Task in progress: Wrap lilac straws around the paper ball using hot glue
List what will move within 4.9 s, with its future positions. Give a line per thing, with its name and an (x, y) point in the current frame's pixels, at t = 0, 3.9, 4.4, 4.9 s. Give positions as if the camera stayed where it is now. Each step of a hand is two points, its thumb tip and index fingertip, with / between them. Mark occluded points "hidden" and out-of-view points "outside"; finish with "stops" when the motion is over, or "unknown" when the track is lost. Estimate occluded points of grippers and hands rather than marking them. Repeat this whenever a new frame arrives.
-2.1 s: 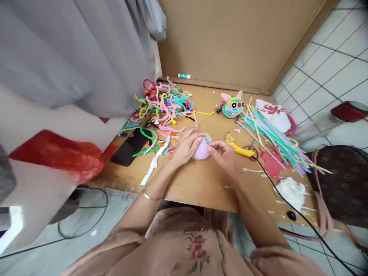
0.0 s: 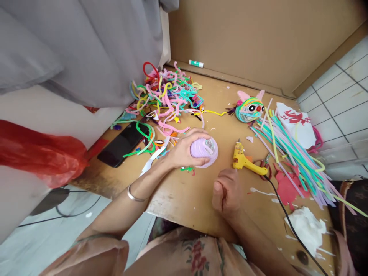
lilac-wrapped paper ball: (205, 151) (201, 159) (203, 164) (205, 156)
right hand: (216, 184)/(212, 184) (203, 165)/(204, 150) (203, 165)/(204, 148) (206, 162)/(211, 146)

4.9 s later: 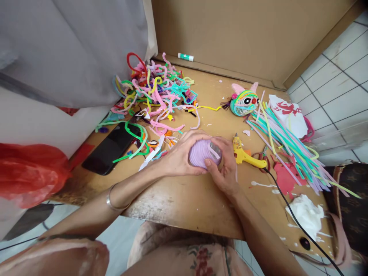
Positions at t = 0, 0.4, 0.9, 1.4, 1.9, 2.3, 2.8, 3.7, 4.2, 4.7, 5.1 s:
lilac-wrapped paper ball: (205, 153) (208, 155) (207, 156) (205, 154) (197, 146) (201, 149) (201, 150) (201, 153) stops
yellow hot glue gun: (243, 156) (243, 156) (243, 156) (243, 156) (238, 152) (238, 151) (250, 152) (239, 158) (236, 156) stops
left hand: (206, 170)/(210, 140) (204, 167)/(214, 142) (214, 165)/(212, 141) (205, 161)/(206, 139) (195, 148)/(194, 129) (198, 154)/(202, 134) (195, 155)/(203, 135) (196, 159)/(206, 138) stops
right hand: (206, 160)/(209, 141) (215, 158)/(221, 144) (222, 147)/(218, 149) (236, 148)/(231, 145) (246, 161)/(244, 153) (244, 158)/(241, 149) (240, 158)/(241, 158) (227, 162)/(235, 172) (222, 164)/(226, 161) (217, 164)/(225, 160) (217, 165)/(223, 158)

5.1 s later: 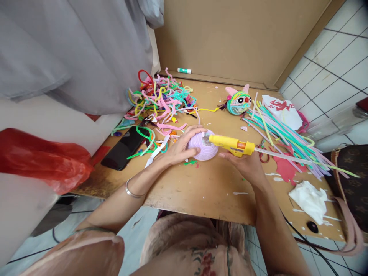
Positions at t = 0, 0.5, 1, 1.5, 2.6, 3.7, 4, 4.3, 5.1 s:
yellow hot glue gun: (233, 144) (234, 144) (235, 144) (234, 145) (245, 138) (234, 149) (249, 163) stops
left hand: (198, 152)/(206, 132) (198, 152)/(207, 133) (198, 152)/(207, 133) (198, 153)/(208, 134) (198, 152)/(207, 134) (206, 160)/(209, 135) stops
right hand: (218, 153)/(223, 149) (218, 151)/(224, 149) (220, 151)/(224, 148) (219, 151)/(224, 147) (238, 145)/(240, 140) (239, 150)/(235, 141) (206, 144)/(205, 145) (212, 143)/(209, 145) (209, 146)/(206, 150)

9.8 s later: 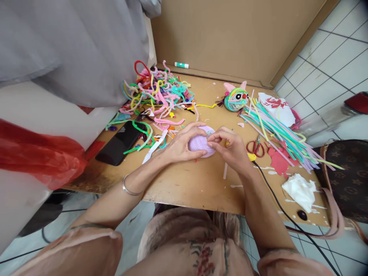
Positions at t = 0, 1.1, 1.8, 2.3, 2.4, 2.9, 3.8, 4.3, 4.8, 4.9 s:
left hand: (206, 154)/(207, 136) (205, 144)/(206, 138) (206, 140)/(203, 139) (204, 141)/(203, 138) (204, 141)/(203, 138) (204, 141)/(203, 138) (205, 140)/(203, 135) (205, 143)/(204, 136) (202, 149)/(205, 137) (201, 146)/(205, 137)
right hand: (205, 141)/(207, 144) (203, 143)/(209, 141) (203, 143)/(209, 136) (203, 144)/(206, 133) stops

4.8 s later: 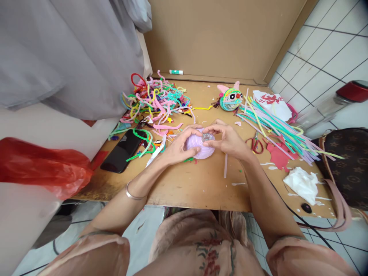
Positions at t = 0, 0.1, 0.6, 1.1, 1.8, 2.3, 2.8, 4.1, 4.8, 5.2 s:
yellow hot glue gun: hidden hidden hidden hidden hidden hidden (231, 144) (257, 130) (233, 139) (229, 140)
left hand: (200, 150)/(202, 138) (199, 147)/(202, 139) (199, 147)/(201, 138) (200, 142)/(200, 139) (203, 142)/(201, 138) (201, 141)/(199, 138) (198, 139)/(196, 135) stops
right hand: (203, 144)/(200, 135) (203, 144)/(201, 136) (202, 145)/(201, 137) (202, 145)/(201, 137) (202, 146)/(201, 136) (202, 145)/(200, 136) (234, 130)/(235, 135) (247, 136)/(250, 130) (230, 144)/(229, 153) (225, 144)/(229, 156)

